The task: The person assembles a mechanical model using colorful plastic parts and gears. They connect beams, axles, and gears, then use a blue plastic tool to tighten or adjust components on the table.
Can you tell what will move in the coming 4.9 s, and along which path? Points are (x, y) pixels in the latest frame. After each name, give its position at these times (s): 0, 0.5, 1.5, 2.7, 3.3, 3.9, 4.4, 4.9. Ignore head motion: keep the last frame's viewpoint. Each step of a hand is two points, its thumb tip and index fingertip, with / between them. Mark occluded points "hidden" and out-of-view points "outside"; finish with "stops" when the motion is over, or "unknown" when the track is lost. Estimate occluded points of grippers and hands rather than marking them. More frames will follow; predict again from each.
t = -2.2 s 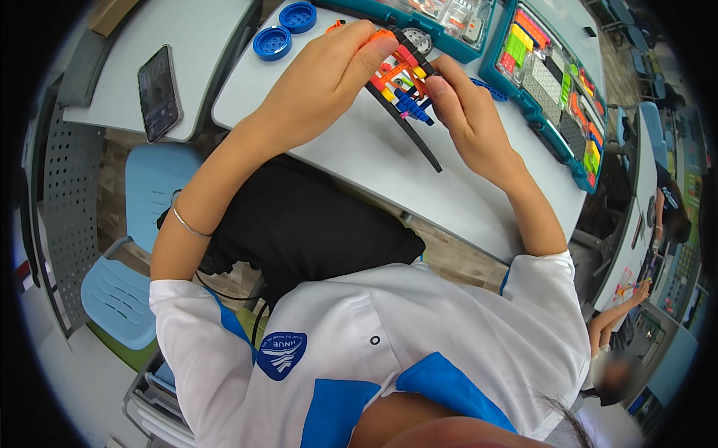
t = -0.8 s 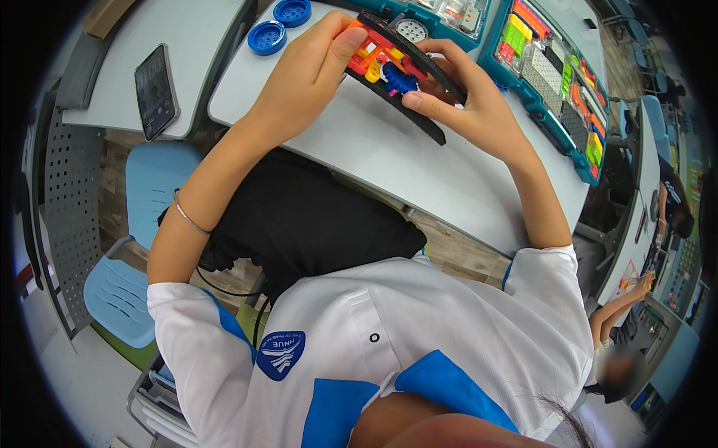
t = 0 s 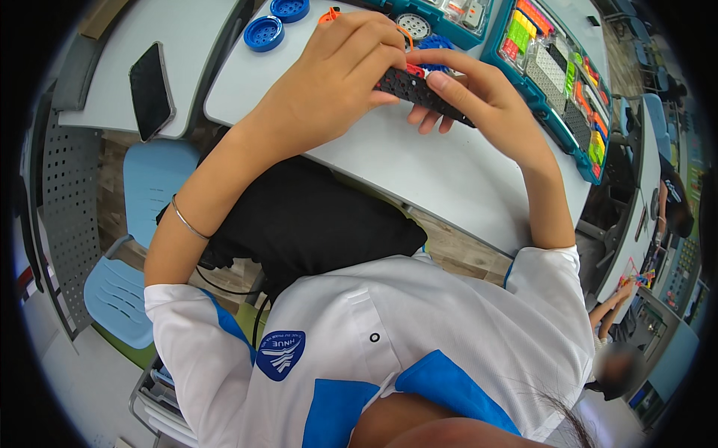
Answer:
black perforated beam: (417, 92) (424, 125) (420, 114) (432, 105) (413, 58) (373, 29) (387, 31) (399, 33)
black beam with orange and red fittings: hidden hidden hidden (404, 155) (406, 140) (385, 70) (386, 45) (405, 106)
yellow angled linkage: hidden hidden hidden (376, 148) (362, 129) (365, 94) (348, 55) (356, 84)
blue gear with red hub and orange band: (433, 50) (433, 88) (414, 76) (410, 142) (427, 124) (417, 106) (402, 82) (391, 76)
blue gear: hidden hidden hidden (430, 159) (465, 136) (452, 99) (431, 77) (409, 55)
left hand: (387, 96)/(405, 61) (389, 136)/(407, 95) (386, 117)/(390, 88) (396, 112)/(398, 90) (391, 83)/(383, 66) (362, 40)/(367, 50) (334, 11)/(363, 31) (387, 43)/(373, 68)
right hand: (429, 81)/(405, 65) (424, 99)/(406, 94) (415, 118)/(409, 97) (406, 136)/(401, 103) (422, 114)/(410, 103) (425, 85)/(396, 87) (438, 58)/(428, 39) (396, 123)/(403, 83)

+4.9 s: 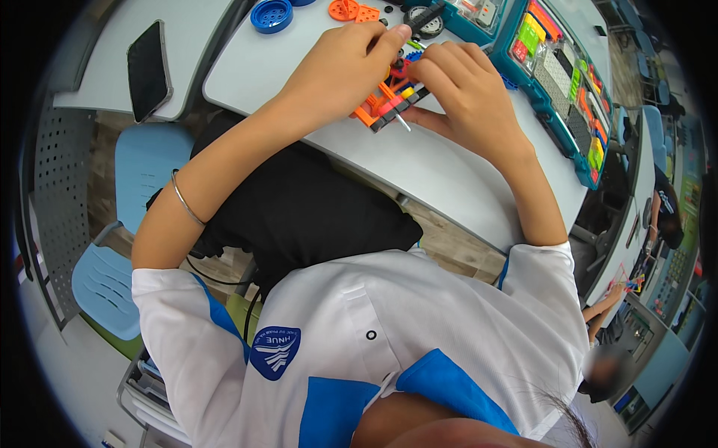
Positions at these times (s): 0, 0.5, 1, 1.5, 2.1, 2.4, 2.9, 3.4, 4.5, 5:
black perforated beam: (413, 25) (357, 19) (343, 13) (349, 0) (434, 3) (413, 0) outside (443, 17) (376, 0) (309, 41)
black beam with orange and red fittings: (413, 99) (408, 120) (417, 87) (403, 94) stops
blue-handled pliers: (480, 71) (480, 71) (480, 71) (480, 71) (480, 71) (480, 71) (480, 71) hidden (493, 54) (492, 57)
red square connector: hidden hidden (335, 39) (349, 29) (338, 14) (332, 6) (385, 34) (408, 78) hidden outside
yellow angled linkage: (366, 72) (374, 105) (400, 68) (383, 59) stops
blue gear with red hub and orange band: (402, 67) (389, 95) (415, 61) (408, 57) stops
orange rod: hidden (356, 74) (348, 45) (370, 37) hidden hidden hidden hidden (446, 63) (446, 63)
left hand: (401, 34)/(383, 58) (395, 9)/(381, 43) (331, 2)/(357, 21) outside (420, 13)/outside outside outside/(406, 6) (430, 25)/(422, 61) outside (380, 19)/(378, 0)
right hand: (402, 115)/(414, 74) (389, 155)/(402, 104) (417, 93)/(425, 71) (419, 95)/(430, 67) (422, 76)/(434, 90) (460, 55)/(462, 58) (435, 64)/(441, 33) (398, 96)/(418, 58) (495, 88)/(491, 49) (482, 74)/(490, 46)

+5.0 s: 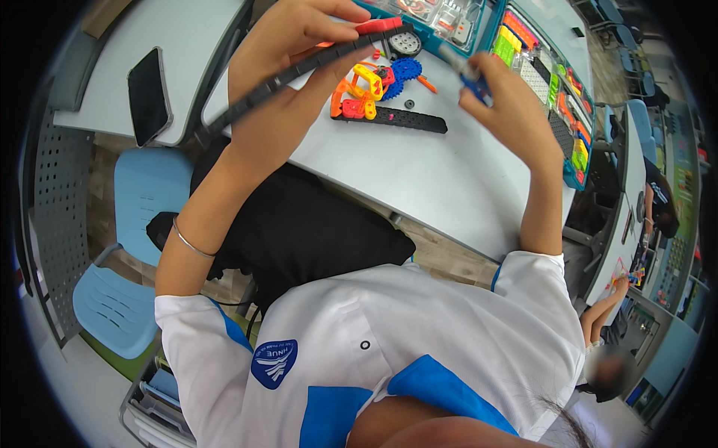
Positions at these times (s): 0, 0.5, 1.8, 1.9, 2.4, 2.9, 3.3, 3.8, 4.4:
black perforated beam: (297, 74) (374, 171) (374, 200) (374, 202) (379, 214) (381, 200) (312, 106) (299, 89) (357, 84)
blue-handled pliers: (469, 74) hidden (459, 91) (459, 91) (459, 91) (459, 91) (459, 91) (459, 94) (459, 99)
red square connector: (379, 26) (435, 92) (411, 173) (411, 175) (410, 185) (430, 168) (448, 82) (439, 101) (439, 101)
left hand: (359, 51)/(356, 34) (388, 122)/(409, 111) (394, 177)/(387, 206) (399, 178)/(390, 206) (402, 189)/(389, 215) (410, 171)/(396, 195) (338, 65)/(352, 88) (317, 50)/(348, 57) (373, 65)/(389, 76)
right hand: (461, 91)/(467, 63) (445, 80)/(416, 80) (417, 159)/(399, 163) (418, 163)/(402, 168) (420, 170)/(409, 165) (430, 184)/(424, 148) (440, 91)/(441, 74) (459, 104)/(462, 75) (462, 142)/(469, 83)

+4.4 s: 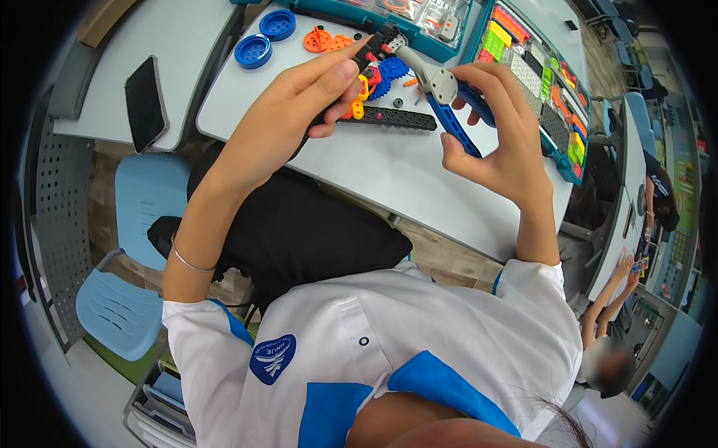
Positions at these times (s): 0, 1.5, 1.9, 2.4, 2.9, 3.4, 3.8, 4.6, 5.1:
black perforated beam: (342, 84) (293, 59) (296, 64) (369, 103) (370, 114) (280, 45) (276, 79) (274, 77) (270, 84)
black beam with orange and red fittings: (381, 115) (381, 115) (381, 115) (381, 115) (381, 115) (381, 115) (381, 115) (381, 115) (383, 131)
blue-handled pliers: (444, 94) (461, 109) (470, 120) (433, 136) (427, 138) (464, 101) (458, 110) (487, 116) (480, 114)
small red pin: (386, 48) (433, 96) (448, 102) stops
small red pin: hidden hidden hidden (400, 97) (425, 72) (446, 54) (452, 66) (461, 86) hidden
left hand: (355, 65)/(374, 75) (310, 55)/(317, 34) (315, 62)/(322, 38) (382, 105)/(402, 69) (382, 113)/(403, 76) (291, 46)/(297, 15) (292, 77)/(296, 49) (291, 92)/(292, 52) (346, 124)/(354, 92)
right hand: (451, 138)/(454, 78) (470, 127)/(440, 85) (468, 129)/(441, 77) (416, 150)/(405, 113) (406, 154)/(398, 125) (436, 108)/(441, 79) (442, 116)/(440, 80) (475, 118)/(478, 91) (397, 117)/(374, 94)

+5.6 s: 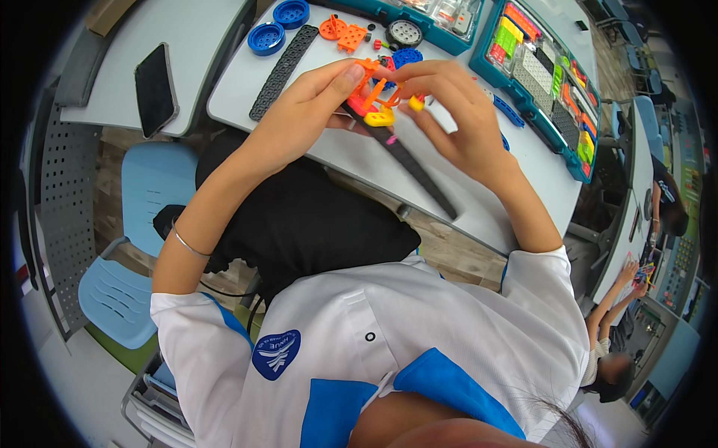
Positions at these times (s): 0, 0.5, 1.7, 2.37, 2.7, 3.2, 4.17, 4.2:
black beam with orange and red fittings: (398, 151) (348, 176) (352, 152) (316, 132) (305, 142) stops
blue-handled pliers: (499, 108) (499, 108) (499, 108) (492, 105) (490, 104) (487, 103) (453, 93) (452, 94)
yellow angled linkage: (395, 111) (379, 140) (401, 128) (440, 73) (442, 75) (378, 59) (392, 57) (392, 59)
blue gear with red hub and orange band: hidden hidden hidden (397, 122) (397, 122) (390, 109) (381, 111) (380, 113)
left hand: (360, 65)/(385, 74) (382, 76)/(402, 100) (374, 60)/(387, 73) (352, 61)/(356, 46) (418, 64)/(428, 51) (369, 20)/(375, 37) (391, 71)/(393, 47) (392, 72)/(395, 49)
right hand: (403, 111)/(402, 92) (382, 150)/(380, 132) (379, 145)/(389, 117) (429, 69)/(415, 68) (438, 72)/(416, 72) (486, 120)/(501, 98) (448, 118)/(457, 86) (447, 120)/(456, 88)

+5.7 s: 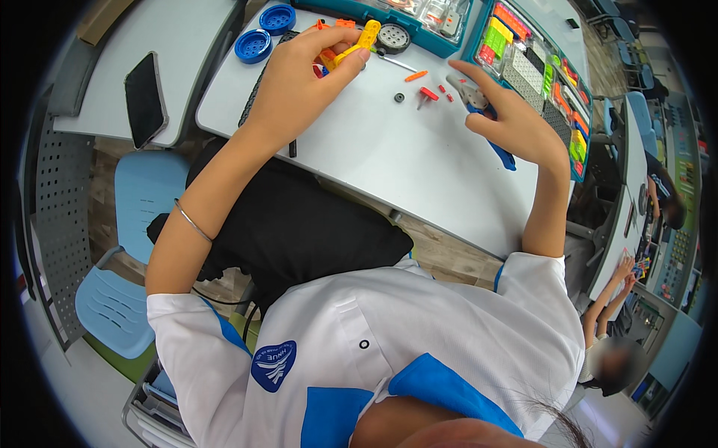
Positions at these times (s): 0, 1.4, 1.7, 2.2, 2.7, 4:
blue-handled pliers: (479, 108) (448, 91) (443, 94) (481, 88) (461, 92) (443, 137)
yellow angled linkage: (359, 43) (426, 67) (418, 68) (464, 58) (432, 65) (408, 74)
blue gear with red hub and orange band: (321, 69) (393, 119) (391, 121) stops
left hand: (364, 59)/(356, 41) (345, 91)/(350, 68) (392, 99)/(402, 70) (374, 78)/(378, 64) (392, 71)/(405, 49) (380, 76)/(399, 60)
right hand: (469, 119)/(455, 74) (422, 69)/(417, 70) (415, 72)/(411, 73) (462, 54)/(449, 61) (434, 74)/(423, 58) (413, 117)/(413, 129)

